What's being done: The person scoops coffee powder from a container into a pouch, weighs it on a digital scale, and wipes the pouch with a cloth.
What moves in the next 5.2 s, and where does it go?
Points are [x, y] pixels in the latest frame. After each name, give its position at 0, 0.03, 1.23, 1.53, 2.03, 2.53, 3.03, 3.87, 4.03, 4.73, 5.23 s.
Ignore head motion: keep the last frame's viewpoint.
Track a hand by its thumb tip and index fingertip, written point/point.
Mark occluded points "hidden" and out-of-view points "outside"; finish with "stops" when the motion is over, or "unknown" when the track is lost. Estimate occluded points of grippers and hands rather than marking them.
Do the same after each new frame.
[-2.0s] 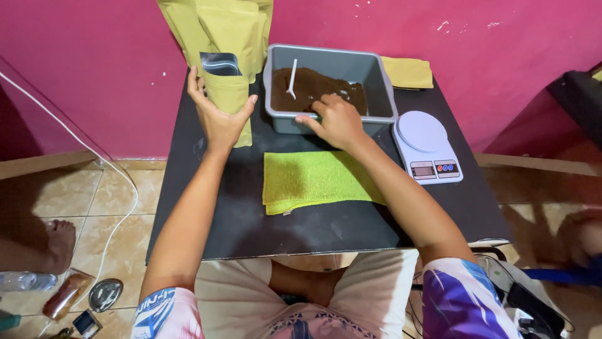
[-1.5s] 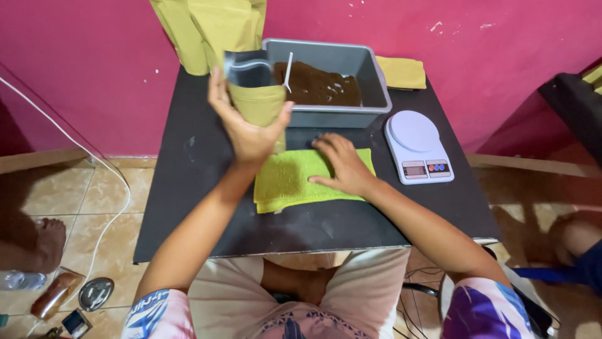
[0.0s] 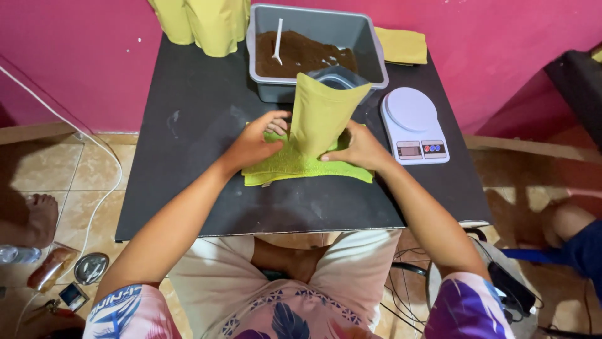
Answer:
open yellow stand-up pouch: [323, 115] [323, 116] [472, 62] [451, 67] [445, 71] stops
left hand: [282, 146]/[289, 114] [282, 145]/[290, 118] [291, 149]/[292, 135] [294, 152]/[293, 134] [291, 150]/[288, 132] [289, 148]/[286, 131] [290, 149]/[287, 132] [289, 148]/[288, 131] [290, 147]/[287, 130] [288, 142]/[275, 123] [288, 145]/[278, 134]
right hand: [324, 162]/[326, 127] [326, 160]/[328, 125] [457, 96]/[456, 89] [443, 97]/[442, 92] [472, 103]/[475, 88] [476, 104]/[478, 90] [474, 105]/[476, 91] [462, 108]/[460, 99] [446, 113]/[446, 105] [447, 121]/[448, 118] [445, 119]/[451, 115]

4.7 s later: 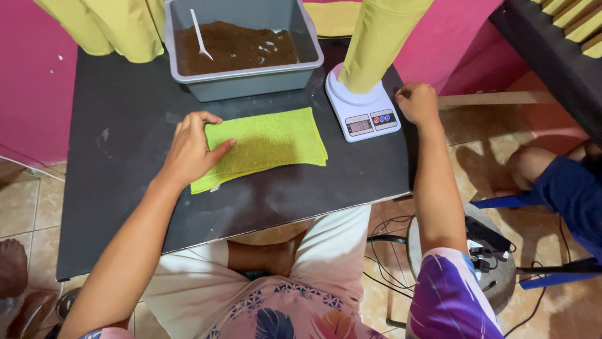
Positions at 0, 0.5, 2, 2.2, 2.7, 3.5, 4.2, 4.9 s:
open yellow stand-up pouch: [380, 43] [380, 43] [252, 78] [234, 106] [241, 106] [240, 93] [242, 100] [247, 99]
left hand: [232, 146]/[215, 128] [233, 149]/[221, 139] [229, 140]/[221, 112] [236, 149]/[219, 120] [249, 145]/[223, 115] [238, 139]/[226, 116] [242, 147]/[230, 127] [227, 134]/[224, 129]
right hand: [399, 96]/[400, 93] [396, 94]/[402, 90] [286, 94]/[282, 93] [264, 122]/[259, 117] [226, 154]/[271, 82] [257, 144]/[255, 112] [255, 152]/[255, 121] [275, 127]/[275, 121]

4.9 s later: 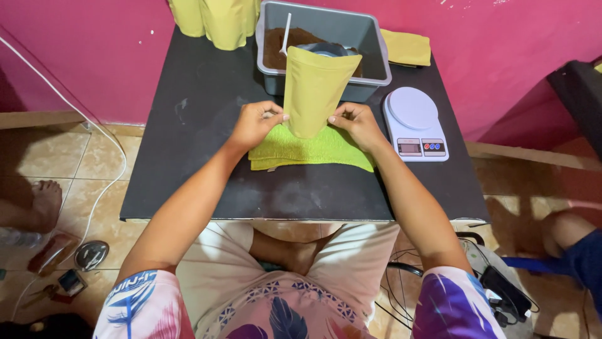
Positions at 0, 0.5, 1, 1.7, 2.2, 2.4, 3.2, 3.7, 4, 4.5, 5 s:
open yellow stand-up pouch: [316, 90] [328, 67] [330, 99] [320, 98] [319, 99] [319, 98] [320, 90] [318, 103] stops
left hand: [285, 119]/[284, 114] [304, 117]/[297, 91] [309, 130]/[302, 100] [302, 146]/[297, 120] [297, 142]/[292, 122] [302, 143]/[295, 117] [315, 110]/[307, 85] [304, 148]/[301, 122] stops
right hand: [329, 122]/[331, 117] [317, 121]/[326, 94] [325, 137]/[328, 107] [319, 148]/[322, 123] [315, 148]/[319, 124] [316, 145]/[322, 124] [329, 113]/[338, 86] [313, 148]/[317, 125] [313, 145]/[319, 123] [316, 147]/[319, 127] [318, 148]/[320, 127]

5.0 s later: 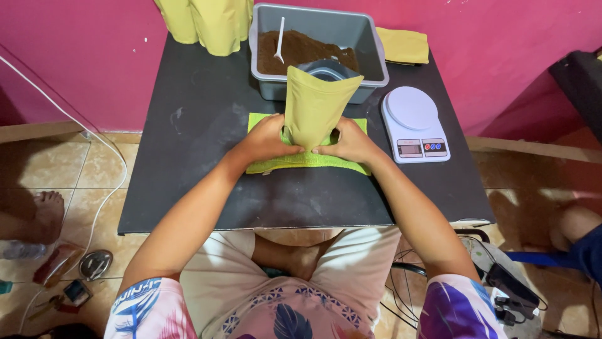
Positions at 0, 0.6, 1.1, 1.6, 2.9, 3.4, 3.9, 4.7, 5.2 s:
open yellow stand-up pouch: [317, 105] [339, 58] [310, 102] [315, 104] [331, 61] [333, 62] [311, 107] stops
left hand: [302, 153]/[299, 124] [323, 130]/[307, 95] [315, 114]/[306, 66] [305, 156]/[298, 126] [311, 129]/[303, 105] [312, 125]/[303, 101] [305, 138]/[297, 110] [301, 147]/[295, 129] [298, 134]/[296, 128]
right hand: [316, 153]/[318, 132] [322, 129]/[329, 98] [323, 121]/[328, 78] [313, 155]/[314, 130] [323, 133]/[326, 103] [323, 132]/[324, 104] [320, 143]/[321, 106] [310, 154]/[314, 131] [310, 154]/[313, 131]

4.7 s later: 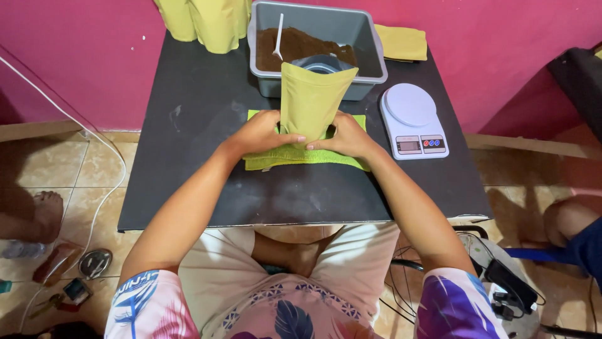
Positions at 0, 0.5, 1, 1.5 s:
open yellow stand-up pouch: [313, 101] [313, 101] [314, 100] [341, 43]
left hand: [302, 143]/[295, 126] [299, 131]/[297, 125] [303, 150]/[299, 122] [319, 118]/[311, 88]
right hand: [310, 151]/[314, 128] [310, 151]/[314, 127] [309, 150]/[313, 123] [330, 119]/[334, 88]

